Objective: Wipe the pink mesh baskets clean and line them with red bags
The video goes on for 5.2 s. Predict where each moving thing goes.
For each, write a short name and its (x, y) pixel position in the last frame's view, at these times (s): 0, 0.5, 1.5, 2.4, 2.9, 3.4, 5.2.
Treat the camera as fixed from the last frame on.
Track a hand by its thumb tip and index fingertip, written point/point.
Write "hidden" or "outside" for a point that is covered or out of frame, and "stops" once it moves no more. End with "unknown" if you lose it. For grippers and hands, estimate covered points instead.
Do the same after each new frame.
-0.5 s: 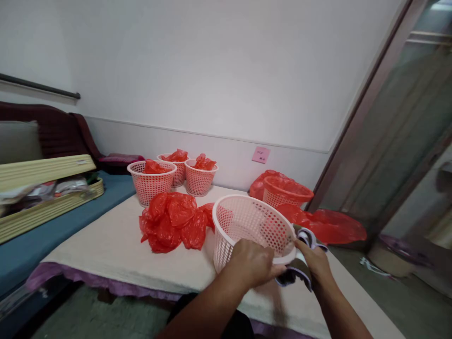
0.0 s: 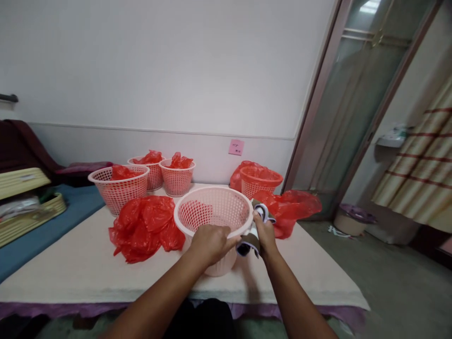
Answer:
empty pale pink mesh basket: (214, 223) (205, 216) (199, 229) (191, 228) (189, 228) hidden (184, 239)
brown and white striped cloth: (254, 229) (237, 253) (237, 239) (221, 238) (211, 246) (204, 235) (217, 241)
left hand: (242, 237)/(227, 239) (225, 227)/(214, 237) (208, 189)/(207, 204) (201, 188)/(204, 198) (200, 184)/(205, 194) unknown
right hand: (253, 211)/(251, 215) (236, 238)/(236, 242) (239, 235)/(237, 235) (221, 238)/(220, 235) (212, 241)/(213, 230) (191, 239)/(196, 225) (216, 249)/(216, 235)

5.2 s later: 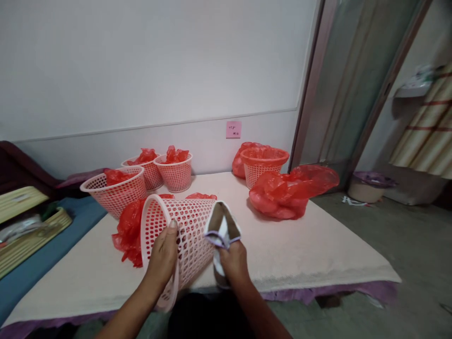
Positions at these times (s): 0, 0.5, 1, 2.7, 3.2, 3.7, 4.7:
empty pale pink mesh basket: (180, 243) (185, 232) (190, 223) (202, 231) (199, 235) (196, 238) (207, 229)
brown and white striped cloth: (222, 235) (200, 255) (237, 235) (203, 254) (215, 249) (247, 241) (213, 247)
right hand: (222, 245)/(220, 229) (185, 277)/(191, 246) (220, 240)/(227, 225) (195, 282)/(204, 248) (198, 275)/(205, 244) (228, 251)/(232, 239) (208, 272)/(206, 248)

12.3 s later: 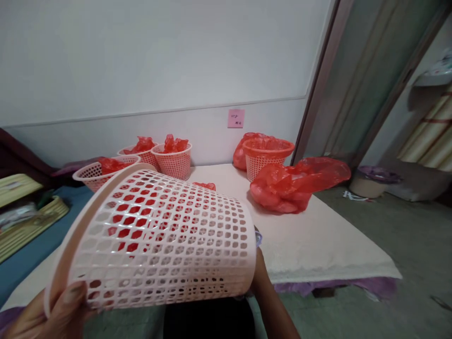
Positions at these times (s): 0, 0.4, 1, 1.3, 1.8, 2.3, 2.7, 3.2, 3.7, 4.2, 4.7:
empty pale pink mesh basket: hidden (177, 230) (178, 228) (187, 234) (199, 240) (202, 247) (199, 243) (187, 244) (176, 230) (186, 212) (177, 209)
brown and white striped cloth: (258, 237) (242, 251) (251, 243) (251, 240) (275, 228) (279, 232) (273, 232) (257, 238) (235, 236) (235, 229) (227, 219)
right hand: (239, 238)/(237, 242) (235, 244)/(233, 231) (246, 241)/(247, 235) (245, 237)/(249, 226) (264, 228)/(265, 213) (260, 234)/(270, 215) (255, 233)/(267, 213) (239, 244)/(239, 236) (228, 231)/(226, 227) (229, 224)/(227, 222) (216, 232)/(223, 212)

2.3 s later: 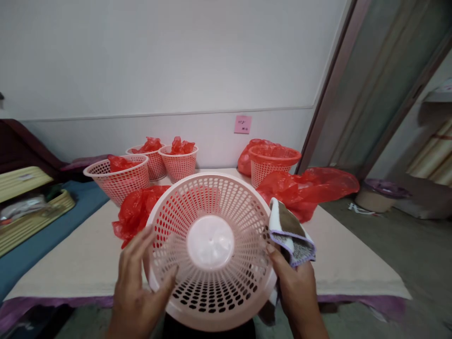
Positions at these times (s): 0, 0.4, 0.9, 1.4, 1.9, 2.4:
empty pale pink mesh basket: (210, 250) (207, 246) (193, 246) (183, 231) (193, 214) (186, 210)
brown and white striped cloth: (288, 240) (282, 240) (264, 245) (239, 241) (239, 234) (233, 224)
left hand: (173, 263)/(158, 233) (161, 246)/(155, 231) (152, 254)/(148, 236) (151, 252)/(148, 232) (163, 236)/(154, 210) (199, 242)/(190, 247)
right hand: (269, 241)/(278, 223) (265, 239)/(275, 221) (246, 250)/(246, 241) (232, 236)/(231, 232) (234, 229)/(232, 227) (222, 235)/(229, 217)

